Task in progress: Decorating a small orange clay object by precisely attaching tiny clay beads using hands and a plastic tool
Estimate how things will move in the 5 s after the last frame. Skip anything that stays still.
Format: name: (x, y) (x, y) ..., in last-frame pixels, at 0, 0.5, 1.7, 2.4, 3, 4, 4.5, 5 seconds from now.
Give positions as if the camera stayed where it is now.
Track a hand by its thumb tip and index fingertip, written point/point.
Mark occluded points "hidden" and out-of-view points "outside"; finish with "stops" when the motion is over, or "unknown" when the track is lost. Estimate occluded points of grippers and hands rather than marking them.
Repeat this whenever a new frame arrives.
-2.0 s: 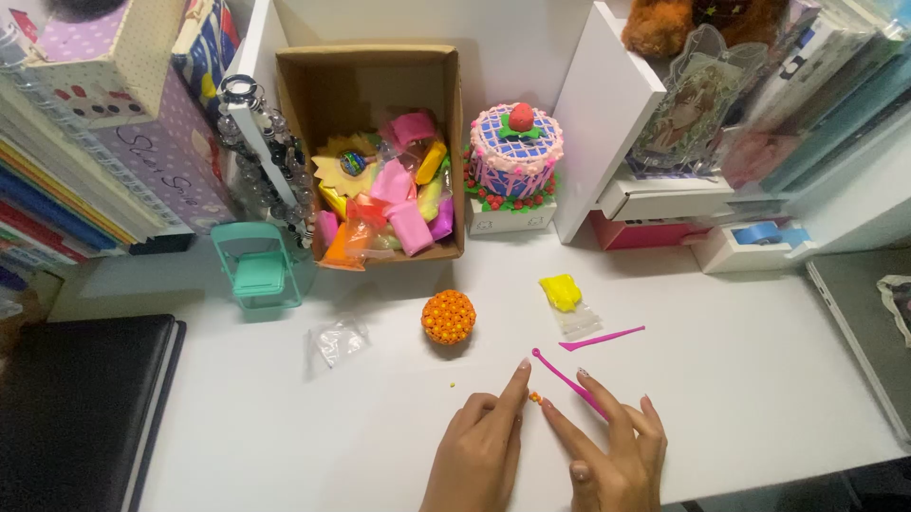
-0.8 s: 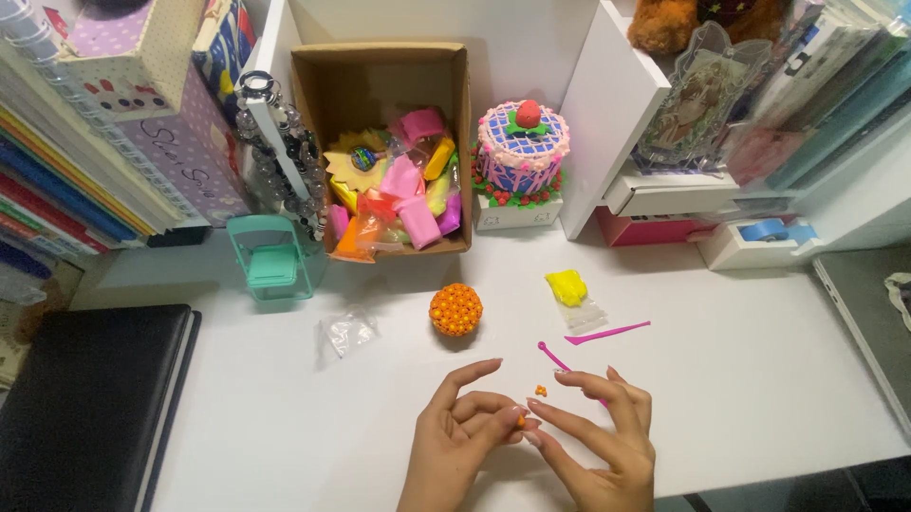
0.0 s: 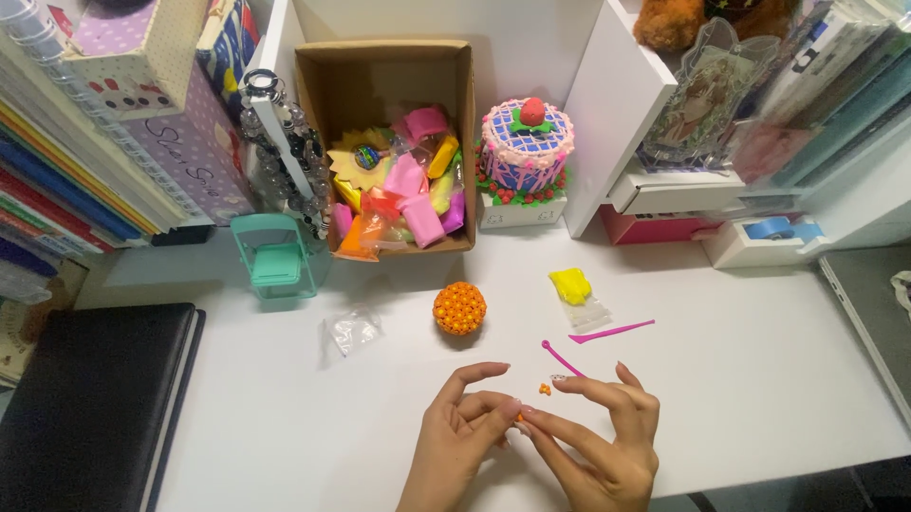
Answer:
small orange clay lump: (518, 417) (524, 423) hidden (470, 404) (470, 404) (470, 404) (470, 404) hidden
left hand: (515, 401)/(508, 372) (520, 411)/(513, 381) (470, 401)/(474, 378) (451, 392)/(456, 369) (456, 392)/(462, 374) (456, 393)/(462, 371) (456, 395)/(462, 374) (517, 407)/(522, 379)
right hand: (523, 415)/(527, 412) (542, 415)/(545, 408) (516, 451)/(518, 408) (551, 477)/(522, 427) (618, 437)/(559, 397) (611, 461)/(560, 402) (582, 465)/(546, 394) (565, 406)/(564, 376)

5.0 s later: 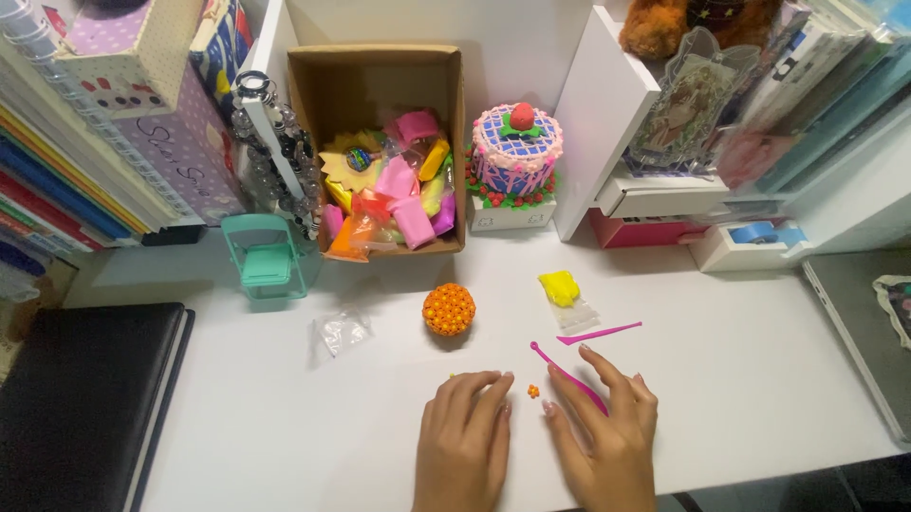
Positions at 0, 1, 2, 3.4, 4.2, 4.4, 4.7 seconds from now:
pink ball-tipped sculpting tool: (569, 377) (569, 377) (569, 377) (573, 370) (579, 380) (599, 382) (585, 398)
tiny orange clay flower: (532, 391) (550, 402) (553, 418) (522, 400) (515, 405) (513, 402) (511, 395)
left hand: (503, 406)/(508, 378) (543, 405)/(546, 387) (547, 407)/(546, 395) (532, 412)/(528, 395) (528, 414)/(526, 398) (529, 413)/(523, 397) (521, 406)/(516, 387)
right hand: (551, 405)/(550, 376) (550, 412)/(551, 400) (551, 423)/(555, 406) (583, 387)/(574, 362) (581, 381)/(546, 377) (604, 381)/(576, 385) (582, 395)/(554, 400)

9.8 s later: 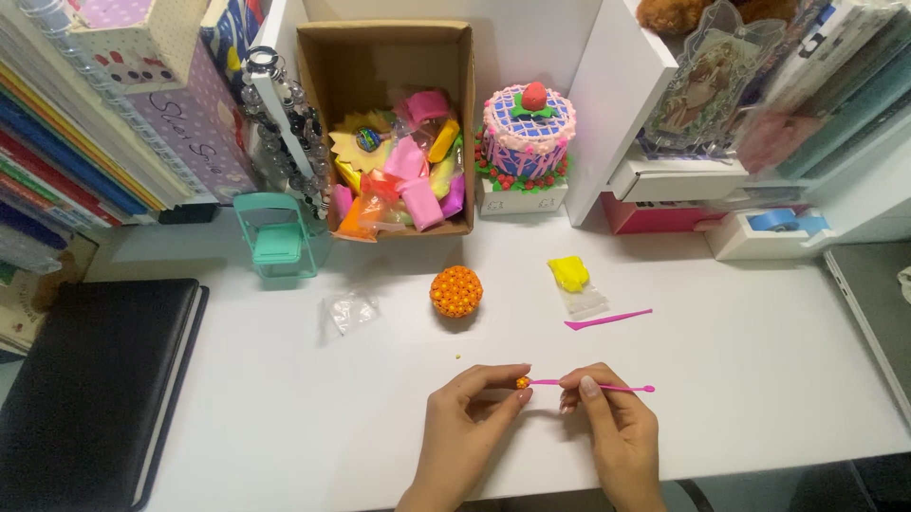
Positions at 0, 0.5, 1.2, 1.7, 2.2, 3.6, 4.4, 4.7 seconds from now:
orange flower-covered clay pot: (455, 292) (455, 292) (455, 292) (455, 292) (455, 292) (460, 293) (549, 373) (566, 391)
pink ball-tipped sculpting tool: (591, 385) (589, 385) (593, 385) (588, 387) (586, 386) (604, 377) (675, 431) (644, 451)
tiny orange clay flower: (522, 383) (522, 384) (522, 383) (523, 386) (522, 387) (542, 377) (590, 395) (575, 407)
left hand: (528, 394)/(532, 373) (534, 396)/(532, 376) (531, 394)/(533, 373) (531, 397)/(536, 374) (531, 397)/(535, 375) (461, 316)/(475, 263) (585, 425)/(535, 326) (610, 452)/(543, 341)
right hand: (590, 380)/(560, 392) (587, 381)/(557, 393) (594, 381)/(562, 391) (589, 383)/(557, 394) (584, 383)/(556, 392) (609, 371)/(583, 376) (714, 447)/(665, 424) (640, 486)/(653, 444)

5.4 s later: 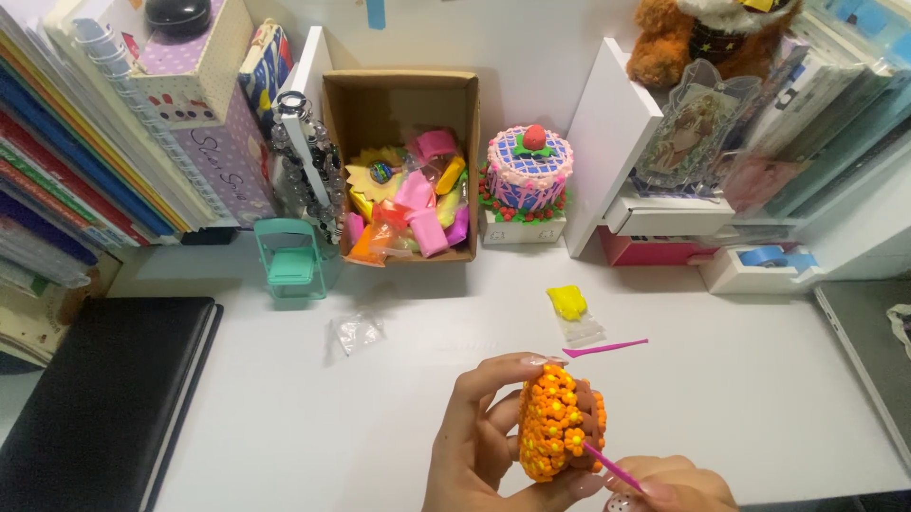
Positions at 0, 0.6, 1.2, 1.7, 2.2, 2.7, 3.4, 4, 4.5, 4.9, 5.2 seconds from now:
orange flower-covered clay pot: (559, 421) (562, 422) (554, 418) (507, 387) (449, 337) stops
pink ball-tipped sculpting tool: (638, 488) (636, 487) (618, 483) (675, 479) (592, 412) (538, 354) stops
small orange clay lump: (460, 410) (460, 410) (460, 410) (460, 410) (460, 410) (460, 410) hidden hidden (474, 390) (475, 394) hidden
left hand: (603, 493)/(534, 374) (605, 493)/(539, 375) (589, 454)/(536, 376) (524, 406)/(499, 351) (463, 361)/(469, 316) (415, 380)/(416, 347) (456, 408)/(451, 405) (475, 393)/(477, 392) (476, 395)/(477, 382) stops
right hand: outside/(648, 491) outside/(647, 488) outside/(622, 498) (664, 508)/(683, 495) (576, 405)/(565, 384) (495, 411)/(481, 387) (469, 380)/(469, 378) (516, 430)/(511, 399) (519, 436)/(514, 403) (535, 431)/(526, 400) (539, 434)/(525, 400)

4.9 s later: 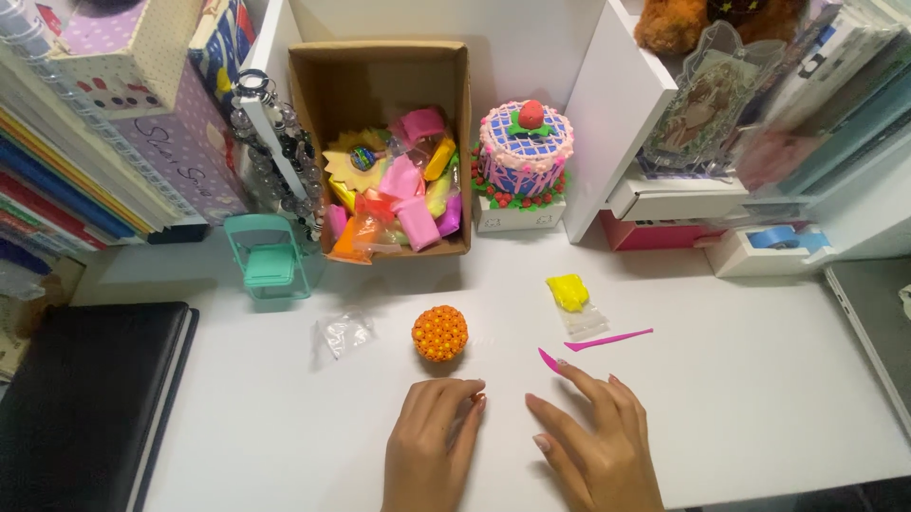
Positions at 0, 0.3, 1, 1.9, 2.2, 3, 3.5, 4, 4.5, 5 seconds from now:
small orange clay lump: (477, 398) hidden hidden (497, 416) (498, 425) (498, 431) (479, 413) (481, 411) hidden hidden
left hand: (478, 402)/(480, 391) (482, 404)/(483, 392) (482, 407)/(484, 394) (489, 419)/(494, 390) (488, 422)/(493, 392) (492, 425)/(489, 392) (470, 409)/(472, 385) (472, 409)/(474, 386) stops
right hand: (541, 435)/(531, 402) (546, 438)/(530, 401) (551, 437)/(530, 396) (517, 431)/(504, 404) (507, 426)/(496, 415) (511, 430)/(506, 425) (515, 433)/(506, 398) (525, 451)/(518, 408) (530, 461)/(518, 419) (529, 471)/(514, 424)

